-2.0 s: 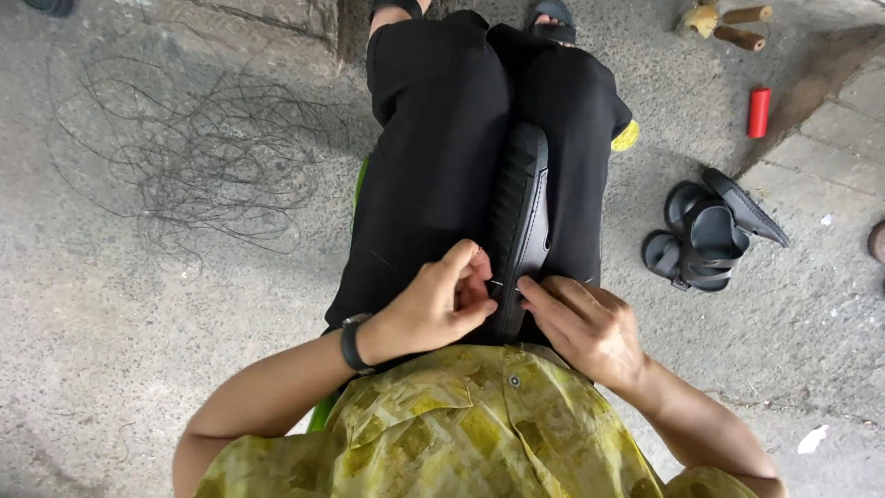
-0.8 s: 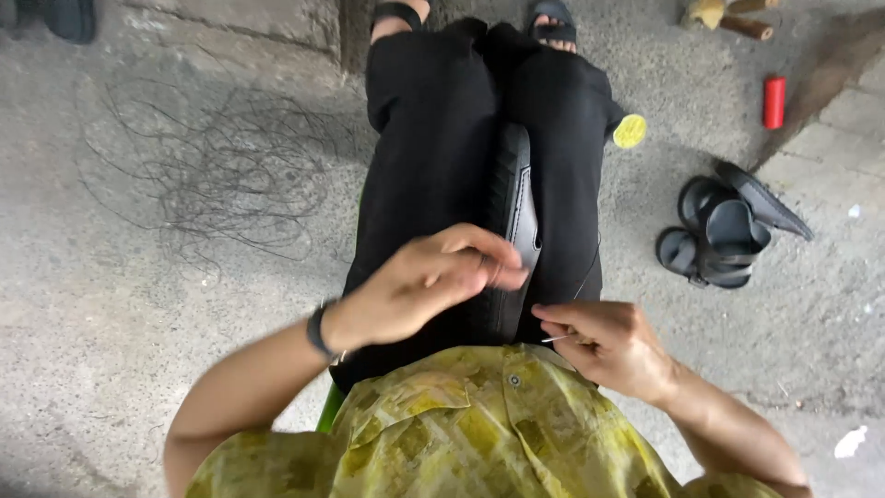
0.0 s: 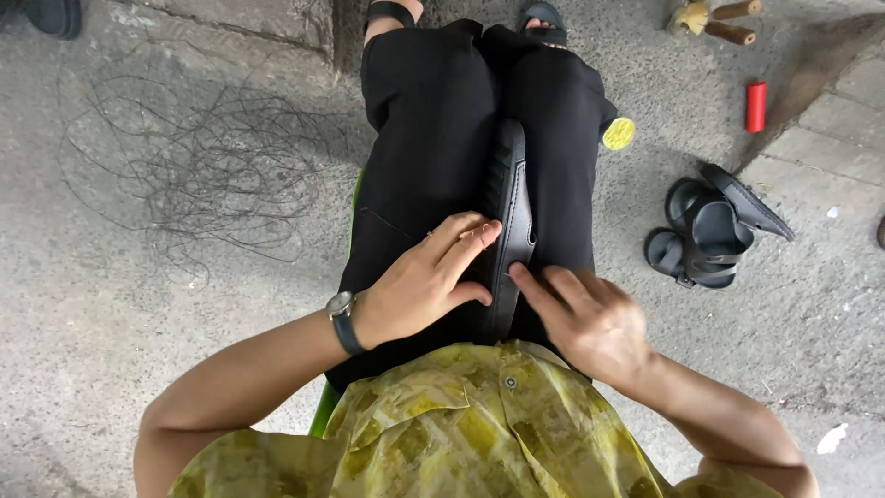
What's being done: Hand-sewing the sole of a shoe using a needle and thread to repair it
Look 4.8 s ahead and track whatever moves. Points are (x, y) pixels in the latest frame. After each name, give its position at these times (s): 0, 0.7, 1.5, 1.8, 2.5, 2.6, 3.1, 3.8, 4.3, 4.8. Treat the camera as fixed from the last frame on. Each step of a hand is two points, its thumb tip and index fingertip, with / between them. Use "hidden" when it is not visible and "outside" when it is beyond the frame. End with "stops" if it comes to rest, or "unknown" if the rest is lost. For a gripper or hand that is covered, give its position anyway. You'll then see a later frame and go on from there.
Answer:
sewing awl needle: (517, 278) (501, 279) (726, 215) (529, 292) (556, 321) (549, 303) (516, 273) (520, 271) (537, 286) (556, 302)
black sewing thread strand: (387, 221) (374, 271) (558, 290) (393, 260) (581, 269) (586, 258) (402, 185) (470, 272) (553, 273) (391, 263)
left hand: (496, 299)/(498, 225) (484, 294)/(478, 264) (511, 323)/(495, 313) (511, 315)/(500, 313) (485, 244)/(494, 275) (492, 180)/(494, 230) (493, 293)/(496, 223) (495, 307)/(472, 304) (511, 285)/(525, 259) (506, 303)/(501, 290)
right hand: (549, 293)/(516, 268) (525, 299)/(514, 279) (704, 259)/(706, 255) (558, 302)/(546, 301) (541, 311)/(530, 297) (537, 301)/(522, 293) (557, 282)/(523, 266) (529, 286)/(526, 266) (609, 299)/(568, 275) (724, 243)/(770, 252)

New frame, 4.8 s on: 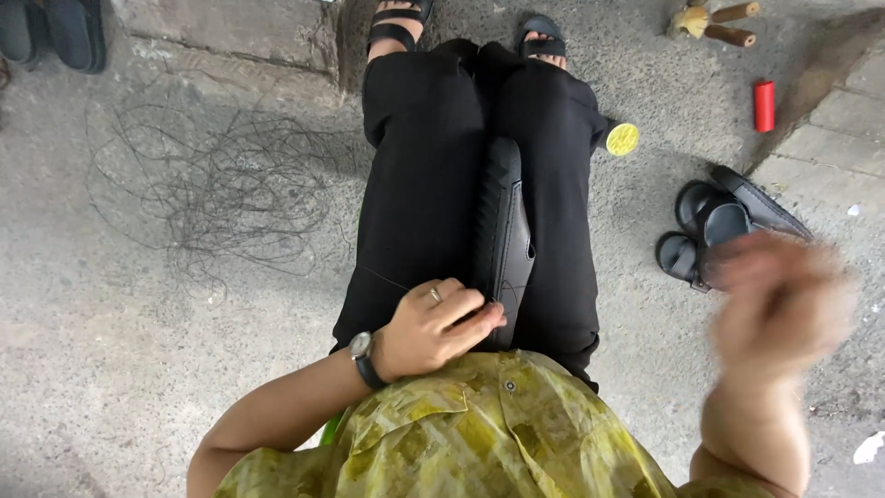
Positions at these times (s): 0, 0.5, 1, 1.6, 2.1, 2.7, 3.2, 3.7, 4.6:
sewing awl needle: (549, 314) (569, 330) (516, 277) (509, 278) (511, 287) (531, 303) (549, 318) (522, 276) (516, 275)
left hand: (501, 316)/(495, 303) (480, 248)/(493, 283) (481, 251)/(478, 206) (501, 303)/(487, 246) (491, 299)/(487, 276) (508, 328)/(495, 319) (489, 277)/(503, 301) (471, 219)/(473, 176) (486, 287)/(495, 272)
right hand: (716, 252)/(761, 260) (546, 313)/(533, 298) (557, 286)/(522, 268) (530, 285)/(517, 273) (541, 306)/(522, 283) (623, 313)/(620, 301) (550, 306)/(541, 271) (562, 286)/(527, 265) (529, 288)/(527, 266)

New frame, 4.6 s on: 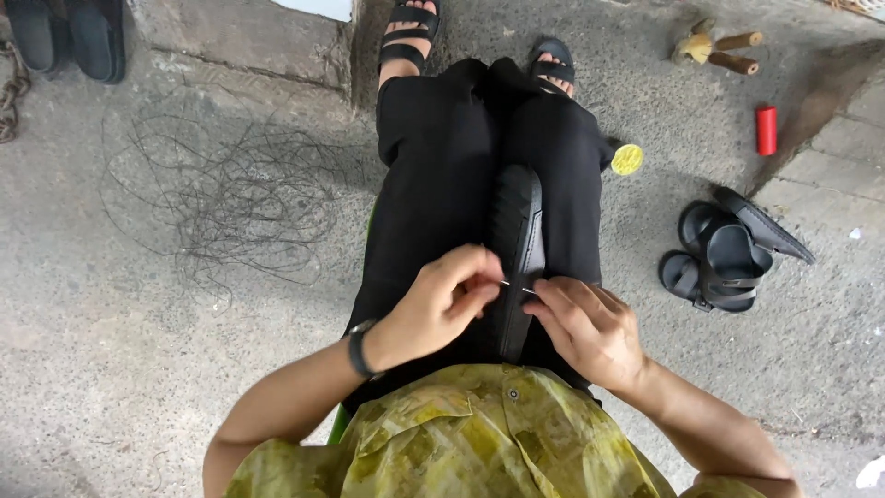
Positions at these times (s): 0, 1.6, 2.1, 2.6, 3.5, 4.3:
black sewing thread strand: hidden hidden (495, 230) (448, 247) (383, 271) (402, 268)
left hand: (496, 300)/(505, 285) (508, 317)/(475, 273) (488, 169)/(492, 231) (504, 299)/(505, 234) (496, 290)/(501, 271) (517, 321)/(512, 317)

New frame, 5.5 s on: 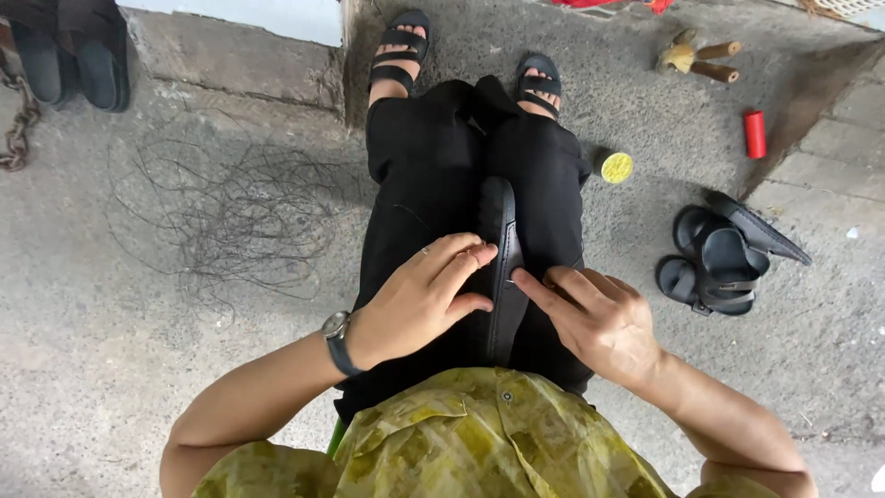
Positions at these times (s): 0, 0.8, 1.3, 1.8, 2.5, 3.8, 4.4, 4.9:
sewing awl needle: (512, 281) (516, 283) hidden hidden hidden (497, 261) (501, 272) (531, 280)
black sewing thread strand: (412, 216) (496, 255) (547, 278) (566, 286) hidden (396, 208) (398, 238) (399, 264)
left hand: (498, 304)/(492, 254) (487, 325)/(479, 322) (511, 293)/(519, 267) (507, 312)/(499, 315) (497, 307)/(464, 282) (513, 289)/(506, 239) (488, 288)/(484, 261) (512, 308)/(507, 309)
right hand: (558, 290)/(518, 273) (526, 296)/(522, 278) (617, 290)/(566, 268) (727, 267)/(732, 266) (633, 299)/(615, 273) (537, 274)/(515, 261) (536, 287)/(521, 271) (561, 296)/(546, 291)

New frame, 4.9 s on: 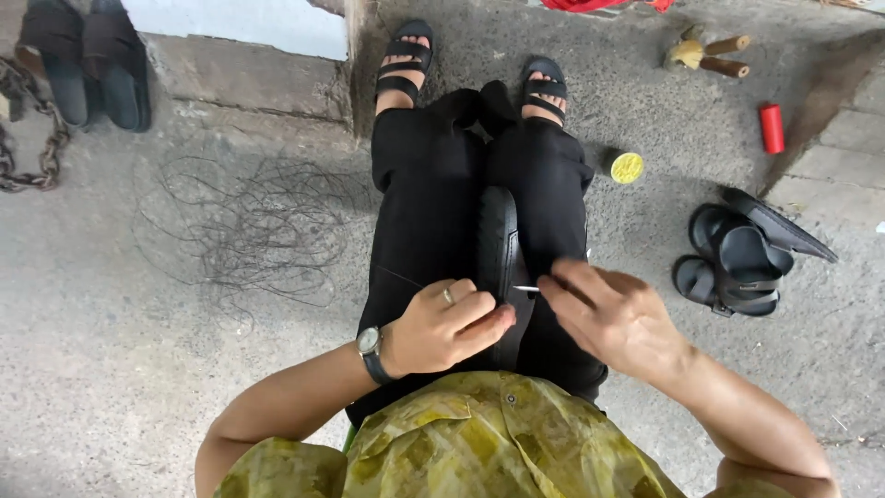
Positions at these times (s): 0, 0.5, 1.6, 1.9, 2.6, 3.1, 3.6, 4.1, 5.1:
black slide sandal with stitched sole: (502, 277) (501, 279) (508, 264) (507, 260) (508, 254) (509, 257) (506, 258) (510, 261) (507, 252)
sewing awl needle: (528, 288) (534, 308) (516, 262) (523, 263) (543, 301) (535, 284) (528, 267) (520, 251) (523, 252)
black sewing thread strand: (397, 274) hidden hidden hidden (398, 249) (439, 227) (489, 200) hidden hidden
left hand: (508, 316)/(504, 316) (492, 305)/(472, 311) (512, 284)/(497, 237) (503, 289)/(470, 270) (520, 274)/(540, 264) (518, 291)/(496, 277) (487, 123)/(503, 191) (499, 268)/(499, 213) (478, 272)/(486, 270)
right hand: (559, 303)/(544, 298) (536, 315)/(528, 271) (555, 272)/(521, 257) (535, 276)/(527, 256) (603, 285)/(555, 278) (618, 273)/(609, 239) (542, 277)/(530, 275) (570, 257)/(525, 242) (530, 265)/(526, 240)

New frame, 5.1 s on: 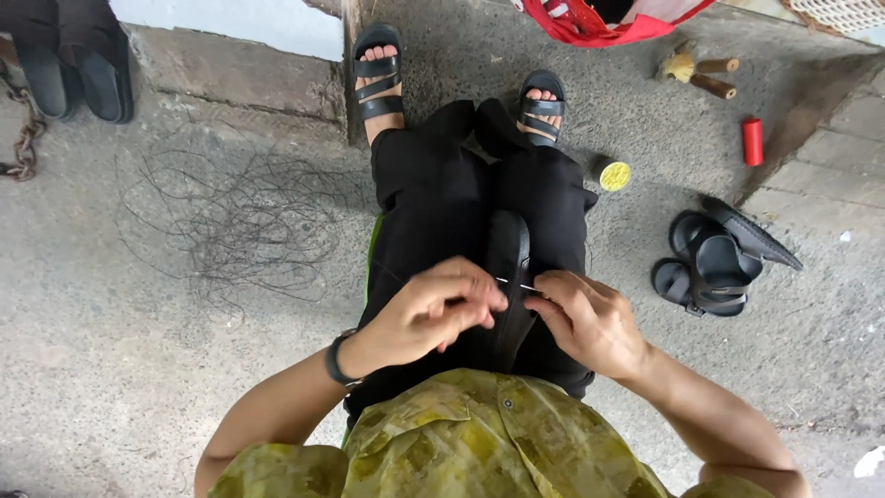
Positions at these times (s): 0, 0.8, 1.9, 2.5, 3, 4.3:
sewing awl needle: (526, 288) (534, 296) (563, 324) (523, 278) (506, 269) (543, 298)
left hand: (484, 309)/(492, 308) (526, 314)/(536, 306) (493, 294)/(497, 317) (492, 265)/(485, 221) (512, 294)/(490, 263) (524, 305)/(509, 311)
right hand: (532, 299)/(529, 277) (568, 305)/(548, 300) (558, 315)/(541, 308) (567, 283)/(529, 270) (536, 282)/(519, 265) (568, 311)/(557, 297)

